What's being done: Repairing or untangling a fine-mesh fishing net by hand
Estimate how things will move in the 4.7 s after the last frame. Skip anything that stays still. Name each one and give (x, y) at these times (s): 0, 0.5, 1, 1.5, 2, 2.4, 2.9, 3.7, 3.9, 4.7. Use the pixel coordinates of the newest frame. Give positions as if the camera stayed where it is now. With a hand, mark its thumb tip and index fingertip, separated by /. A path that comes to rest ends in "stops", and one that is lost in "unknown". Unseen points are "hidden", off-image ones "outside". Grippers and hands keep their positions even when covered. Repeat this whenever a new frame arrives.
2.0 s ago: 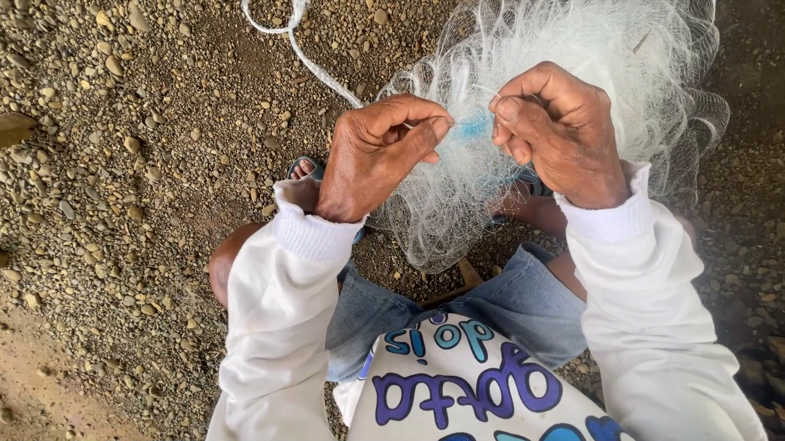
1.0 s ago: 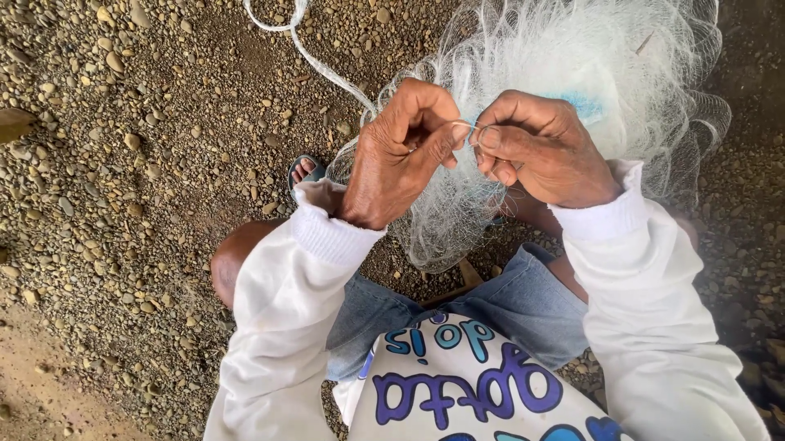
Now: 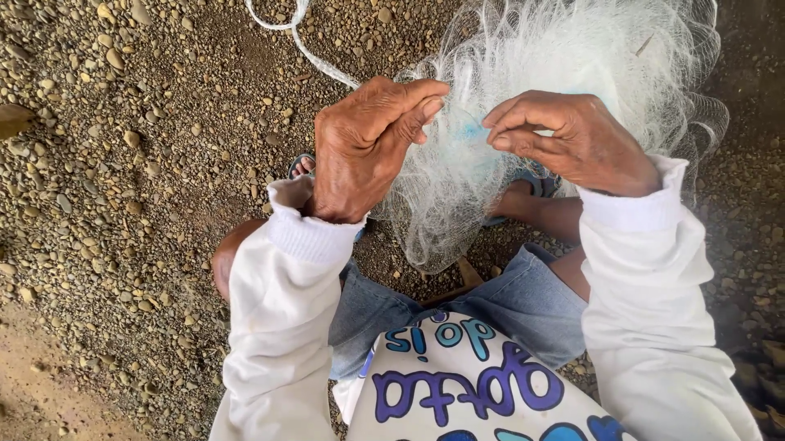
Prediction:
white fine-mesh fishing net: (540, 104) (551, 102) (555, 103) (555, 103) (550, 104) (550, 103) (556, 106) (556, 108) (558, 109) (552, 103)
thin nylon line: (488, 117) (495, 114) (502, 110) (515, 102) (502, 103) (510, 97) (505, 101) (516, 82) (517, 78) hidden
left hand: (435, 109)/(443, 86) (467, 132)/(478, 113) (452, 133)/(463, 133) (457, 123)/(462, 126) (456, 110)/(458, 109) (450, 104)/(456, 110) (455, 103)/(461, 110) (454, 105)/(458, 116) (452, 103)/(455, 114) (460, 108)/(466, 107)
right hand: (497, 146)/(490, 136) (482, 135)/(475, 126) (534, 103)/(518, 99) (527, 104)/(515, 109) (510, 106)/(498, 111) (515, 100)/(504, 100) (510, 114)/(503, 110) (513, 99)/(504, 98) (517, 95)/(512, 94) (491, 104)/(491, 114)

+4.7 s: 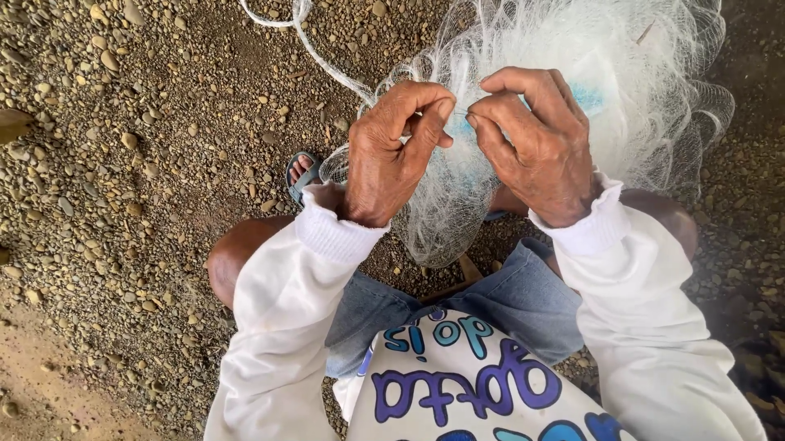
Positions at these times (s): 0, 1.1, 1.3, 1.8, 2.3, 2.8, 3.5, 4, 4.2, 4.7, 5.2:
thin nylon line: hidden hidden (497, 88) (488, 106) (468, 142) (473, 121) (459, 136) (512, 86) (527, 71) (507, 91) (512, 86)
left hand: (446, 109)/(452, 108) (442, 117)/(456, 113) (448, 122)/(455, 119) (449, 122)/(455, 121) (446, 114)/(454, 112) (466, 127)/(471, 115) (452, 124)/(461, 105) (446, 129)/(457, 124) (452, 131)/(458, 135) (450, 121)/(459, 128) (460, 125)/(463, 125)
right hand: (478, 103)/(479, 113) (501, 91)/(504, 88) (507, 100)/(506, 88) (496, 110)/(494, 107) (474, 142)/(474, 137) (475, 133)/(477, 127) (490, 126)/(480, 92) (509, 105)/(502, 93) (522, 92)/(513, 91) (510, 107)/(500, 106) (513, 101)/(504, 98)

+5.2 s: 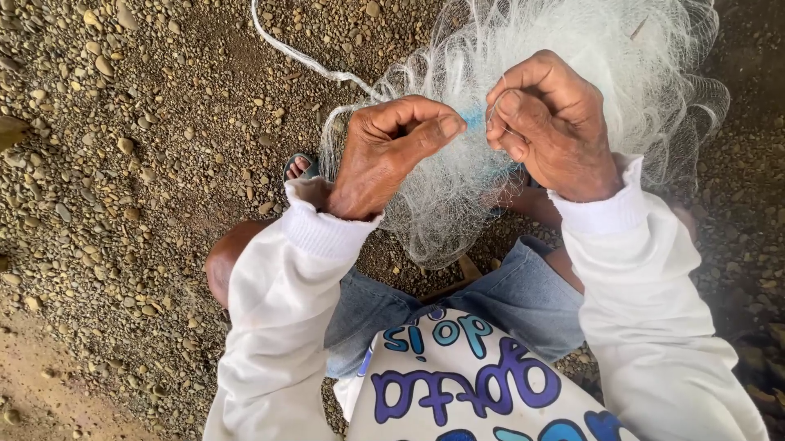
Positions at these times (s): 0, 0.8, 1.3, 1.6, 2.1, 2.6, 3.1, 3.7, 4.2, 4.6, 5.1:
thin nylon line: (505, 86) (452, 97) (449, 99) (451, 100) (456, 117) (461, 97) (491, 94) (467, 119) (459, 143) (454, 122) (460, 115)
left hand: (454, 125)/(457, 125) (430, 102)/(432, 110) (449, 112)/(454, 107) (446, 112)/(452, 106) (442, 114)/(450, 102) (450, 124)/(457, 112) (452, 131)/(450, 142) (433, 112)/(431, 117) (434, 117)/(436, 113) (450, 126)/(452, 110) (438, 113)/(455, 106)
right hand: (506, 101)/(498, 98) (486, 88)/(475, 91) (471, 97)/(469, 91) (465, 101)/(465, 93) (456, 141)/(463, 82) (478, 112)/(474, 106) (501, 100)/(497, 101) (476, 114)/(469, 120) (475, 143)/(467, 147) (475, 139)/(464, 139) (471, 136)/(464, 127)

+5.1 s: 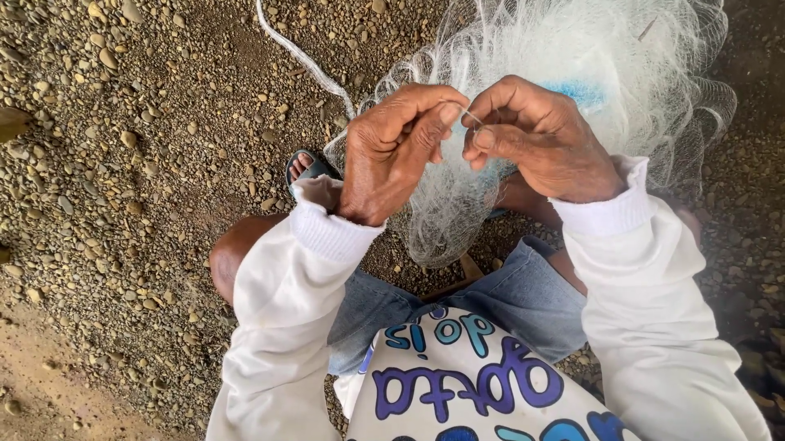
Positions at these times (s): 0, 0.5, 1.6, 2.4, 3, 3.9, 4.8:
thin nylon line: (469, 114) (458, 131) (513, 90) (517, 83) (484, 88) (437, 94) hidden
left hand: (447, 112)/(464, 105) (443, 117)/(458, 107) (463, 135)/(471, 141) (436, 105)/(447, 113) (426, 98)/(426, 108) (449, 111)/(460, 106) (448, 119)/(457, 114)
right hand: (480, 136)/(472, 126) (468, 156)/(455, 119) (513, 109)/(503, 124) (504, 102)/(487, 96) (503, 96)/(481, 96) (470, 105)/(469, 98) (475, 132)/(464, 118)

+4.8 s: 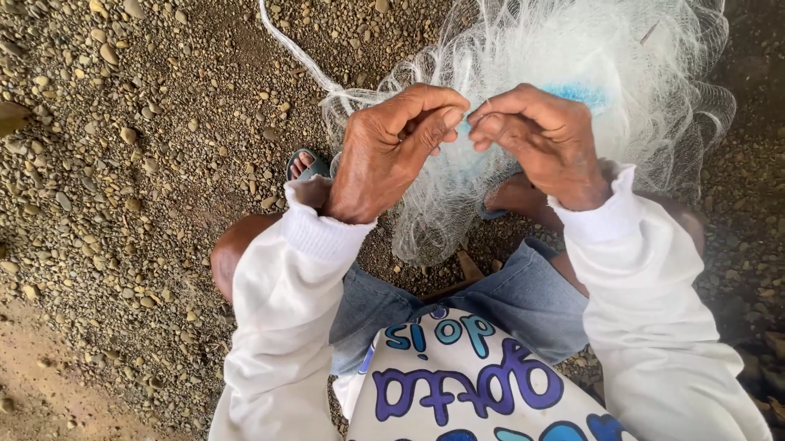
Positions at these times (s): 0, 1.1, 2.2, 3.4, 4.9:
thin nylon line: hidden (515, 93) (483, 108) (481, 126) hidden
left hand: (458, 118)/(466, 114) (466, 126)/(475, 127) (449, 117)/(451, 123) (464, 131)/(478, 109) (459, 129)/(470, 102)
right hand: (483, 132)/(473, 117) (514, 112)/(500, 118) (492, 121)/(470, 115) (489, 133)/(479, 143) (489, 125)/(477, 119)

